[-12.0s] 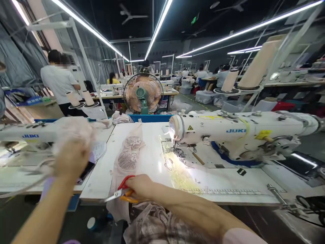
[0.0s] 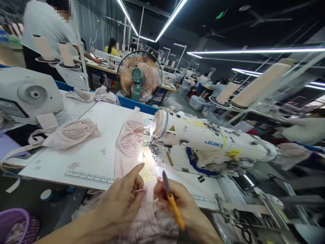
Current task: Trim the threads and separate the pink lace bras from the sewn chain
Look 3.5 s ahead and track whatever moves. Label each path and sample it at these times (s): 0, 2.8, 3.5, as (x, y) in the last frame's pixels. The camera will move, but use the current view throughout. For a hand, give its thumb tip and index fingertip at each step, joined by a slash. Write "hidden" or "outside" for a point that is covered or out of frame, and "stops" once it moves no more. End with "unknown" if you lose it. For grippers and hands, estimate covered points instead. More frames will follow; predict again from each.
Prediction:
orange and red handled scissors: (170, 197) (146, 201) (144, 198)
pink lace bra: (145, 220) (121, 214) (127, 219)
left hand: (136, 188)/(144, 166) (122, 180)/(110, 187) (125, 190)/(117, 196)
right hand: (152, 202)/(155, 200) (135, 227)/(154, 205) (143, 214)/(152, 204)

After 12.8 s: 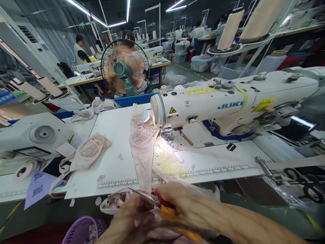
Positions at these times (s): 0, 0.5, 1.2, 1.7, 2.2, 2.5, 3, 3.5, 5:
orange and red handled scissors: (158, 203) (190, 168) (162, 191) (169, 196) (166, 199) (166, 200) (167, 198) (181, 192) (190, 195)
pink lace bra: (147, 220) (163, 212) (151, 218) (153, 217) (160, 221) (161, 222) (162, 220) (163, 213) (159, 231)
left hand: (147, 210)/(148, 207) (135, 203)/(141, 203) (118, 209)/(132, 197) (113, 202)/(116, 208) (152, 198)/(163, 205) (157, 197)/(160, 205) (157, 195)/(161, 205) (137, 202)/(146, 198) (126, 211)/(133, 215)
right hand: (163, 220)/(174, 207) (189, 173)/(204, 179) (167, 200)/(174, 195) (170, 202)/(181, 197) (171, 207)/(178, 202) (171, 208)/(175, 204) (176, 208)/(178, 201) (180, 195)/(189, 193) (175, 201)/(182, 204)

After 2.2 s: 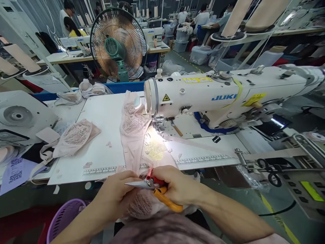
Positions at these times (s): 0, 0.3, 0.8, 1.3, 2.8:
orange and red handled scissors: (151, 185) (152, 186) (153, 184) (166, 178) (174, 181)
pink lace bra: (144, 205) (144, 205) (145, 203) (147, 197) (142, 213)
left hand: (138, 184)/(148, 190) (143, 183)/(145, 190) (143, 181)/(146, 190) (123, 188)/(132, 184) (110, 197)/(117, 200)
right hand: (155, 192)/(162, 187) (156, 193)/(159, 189) (159, 193)/(162, 187) (165, 181)/(174, 179) (160, 186)/(166, 188)

